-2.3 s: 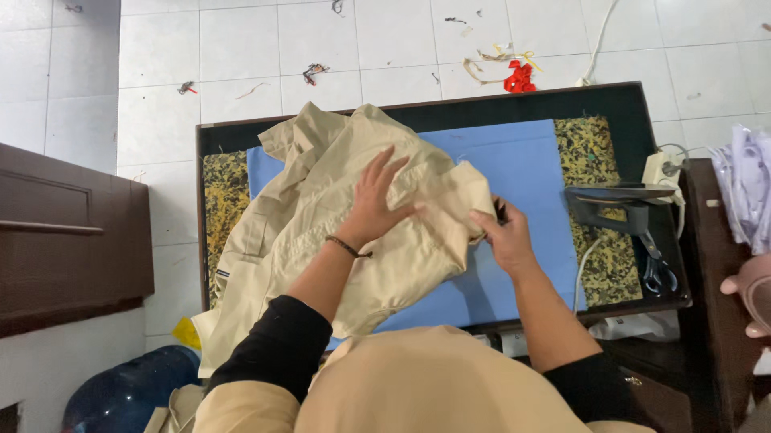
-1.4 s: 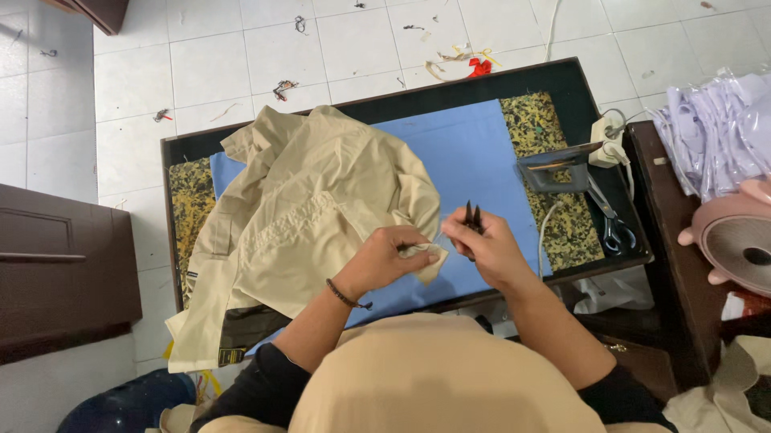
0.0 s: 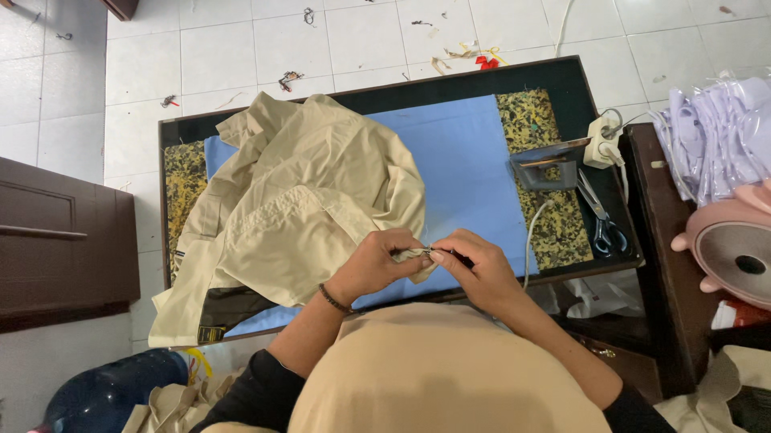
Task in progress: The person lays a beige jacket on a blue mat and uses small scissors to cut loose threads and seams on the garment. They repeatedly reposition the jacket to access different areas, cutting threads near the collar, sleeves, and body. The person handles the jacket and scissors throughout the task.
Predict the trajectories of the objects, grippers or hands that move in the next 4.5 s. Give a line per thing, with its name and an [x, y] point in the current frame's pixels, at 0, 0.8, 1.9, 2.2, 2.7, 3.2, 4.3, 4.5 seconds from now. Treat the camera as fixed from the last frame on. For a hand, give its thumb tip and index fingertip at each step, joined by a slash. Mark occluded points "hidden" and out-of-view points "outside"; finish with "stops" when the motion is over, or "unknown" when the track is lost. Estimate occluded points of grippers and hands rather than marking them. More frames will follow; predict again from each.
beige jacket: [295, 216] [290, 216] [316, 214] [264, 179] [329, 201] [330, 205] [306, 201] [299, 204]
small black thread snips: [448, 253] [441, 257] [599, 180] [600, 135] [531, 235] hidden [377, 245] [298, 268]
left hand: [426, 262]/[424, 262] [423, 270]/[423, 267] [245, 251]/[237, 250] [13, 170]/[9, 147] [247, 300]/[248, 290] [273, 294]/[278, 288] [264, 279]/[264, 285] [263, 279]/[265, 283]
right hand: [435, 249]/[429, 253] [435, 252]/[430, 258] [567, 173]/[569, 176] [597, 99]/[585, 92] [518, 226]/[518, 231] [505, 237]/[505, 237] [369, 253]/[377, 230] [301, 274]/[292, 263]

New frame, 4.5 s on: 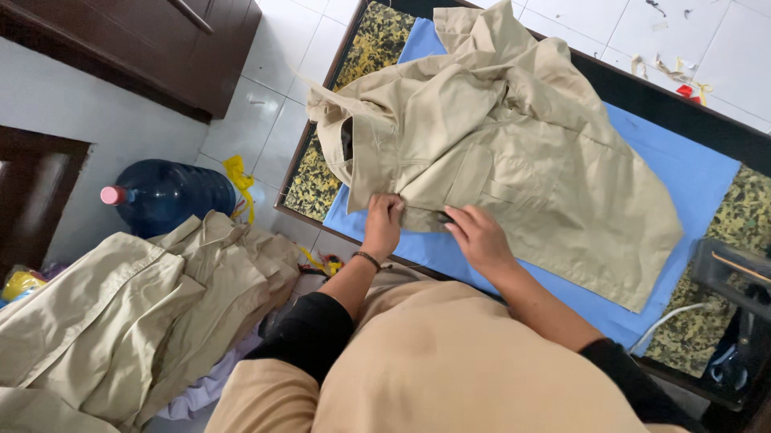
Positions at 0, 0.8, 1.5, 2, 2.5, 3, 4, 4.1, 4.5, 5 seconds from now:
beige jacket: [488, 156] [485, 156] [487, 153] [495, 158] [507, 162] stops
small black thread snips: [447, 218] [410, 204] [439, 205] [458, 208] [499, 210] [492, 211] [488, 204] [488, 204] [485, 203] [480, 239]
left hand: [400, 202]/[398, 207] [404, 203]/[401, 209] [392, 219]/[389, 231] [427, 214]/[423, 200] [437, 201]/[444, 194] [444, 198]/[448, 187] [445, 195]/[447, 185] [446, 195]/[449, 185] [446, 194]/[452, 186] [440, 198]/[444, 189]
right hand: [447, 225]/[444, 209] [418, 206]/[424, 211] [440, 212]/[443, 202] [439, 211]/[443, 198] [475, 209]/[474, 219] [488, 216]/[487, 200] [493, 210]/[493, 199] [493, 211]/[493, 200] [491, 210]/[491, 199] [458, 235]/[456, 236]

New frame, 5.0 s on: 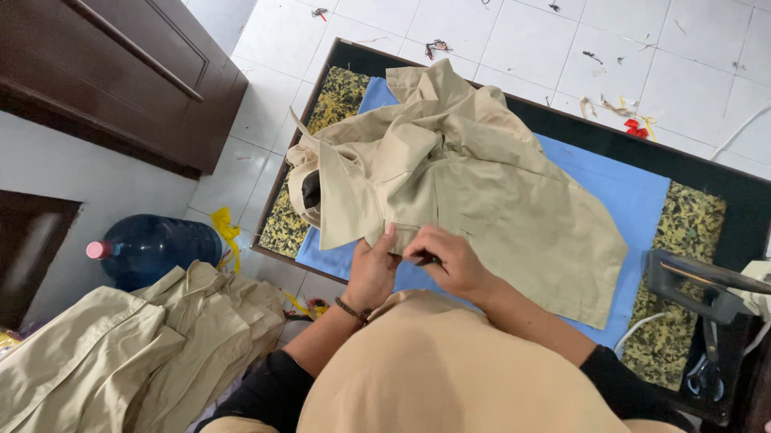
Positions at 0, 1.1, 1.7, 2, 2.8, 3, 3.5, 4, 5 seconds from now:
beige jacket: [453, 189] [452, 185] [438, 188] [434, 185] [431, 183] [437, 177] [439, 168] [420, 205] [424, 174]
small black thread snips: [425, 257] [414, 226] [406, 211] [426, 201] [484, 169] [397, 224] [384, 177] [363, 136] [361, 185]
left hand: [392, 226]/[398, 218] [376, 241]/[376, 225] [362, 248]/[360, 233] [358, 239]/[355, 225] [368, 228]/[367, 212] [375, 233]/[376, 214] [377, 241]/[380, 213] [335, 225]/[344, 216] [348, 238]/[356, 237]
right hand: [405, 255]/[405, 257] [387, 224]/[392, 223] [386, 220]/[389, 225] [401, 205]/[404, 212] [457, 165]/[467, 160] [380, 229]/[382, 211] [365, 190]/[373, 195] [337, 145]/[330, 106] [344, 206]/[356, 203]

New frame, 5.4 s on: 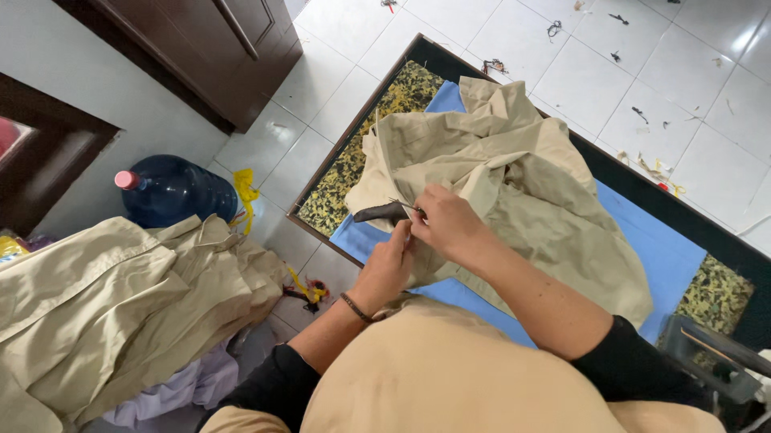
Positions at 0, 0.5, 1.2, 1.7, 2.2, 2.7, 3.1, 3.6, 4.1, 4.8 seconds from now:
small black thread snips: [412, 208] [442, 175] [448, 191] [472, 121] [428, 224] [423, 223] [421, 220] [419, 224] [415, 219] [410, 220]
right hand: [413, 215]/[425, 218] [427, 193]/[430, 196] [433, 193]/[433, 196] [446, 128]/[447, 130] [421, 229]/[414, 216] [414, 227]/[411, 214] [414, 225]/[413, 211] [413, 227]/[409, 214] [410, 222]/[409, 212] [408, 215]/[408, 216]

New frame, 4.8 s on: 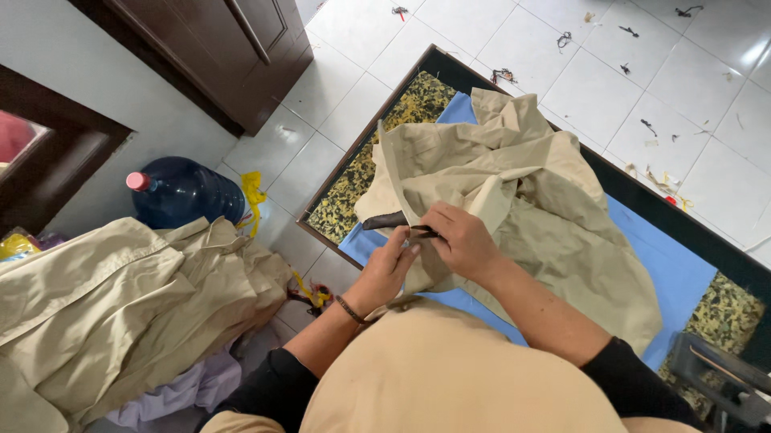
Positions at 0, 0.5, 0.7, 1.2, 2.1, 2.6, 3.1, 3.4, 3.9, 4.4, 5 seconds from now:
beige jacket: [508, 202] [509, 203] [507, 203] [507, 187] [505, 218] [502, 216] [500, 216] [517, 224] [507, 224] [512, 218] [515, 220]
small black thread snips: [424, 231] [427, 185] [408, 205] [366, 169] [560, 312] [549, 335] [560, 326] [513, 287] [513, 291] [518, 276] [536, 298]
left hand: [414, 245]/[415, 239] [408, 247]/[412, 242] [406, 250]/[411, 242] [401, 249]/[403, 236] [376, 174]/[341, 138] [416, 236]/[420, 228] [432, 258]/[428, 247] [468, 272]/[461, 257] [463, 269]/[455, 259] [477, 265]/[476, 266] [482, 262]/[478, 257]
right hand: [422, 226]/[421, 226] [403, 182]/[404, 181] [389, 221]/[400, 218] [339, 192]/[304, 159] [549, 301]/[554, 298] [550, 340]/[554, 316] [558, 324]/[555, 314] [494, 281]/[497, 270] [503, 282]/[509, 293] [494, 276]/[501, 261] [512, 288]/[520, 300]

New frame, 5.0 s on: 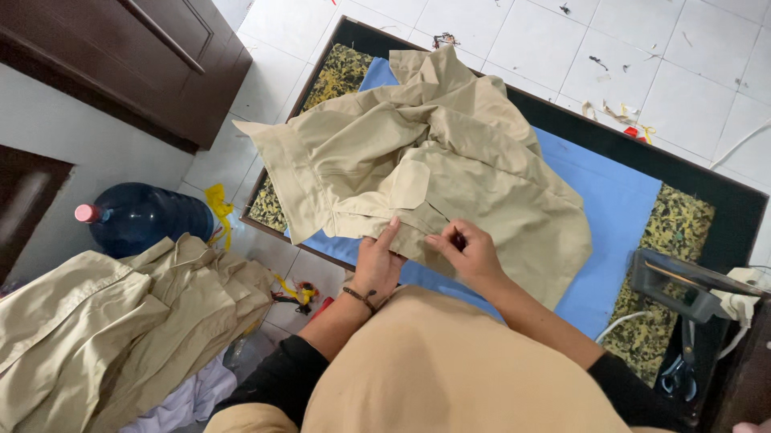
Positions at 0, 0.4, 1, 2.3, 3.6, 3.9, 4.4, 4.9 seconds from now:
small black thread snips: [458, 239] [434, 243] [431, 227] [441, 220] [410, 231] [427, 220] [424, 218] [420, 220]
left hand: [400, 216]/[404, 213] [403, 227]/[401, 228] [406, 225]/[403, 224] [406, 222]/[392, 239] [403, 245]/[395, 235] [401, 241]/[395, 231] [400, 241]/[397, 235] [401, 241]/[401, 241]
right hand: [432, 235]/[444, 245] [415, 237]/[416, 239] [433, 235]/[433, 221] [418, 218]/[423, 213] [415, 233]/[416, 227] [420, 220]/[424, 215] [418, 219]/[424, 215] [395, 244]/[407, 207]

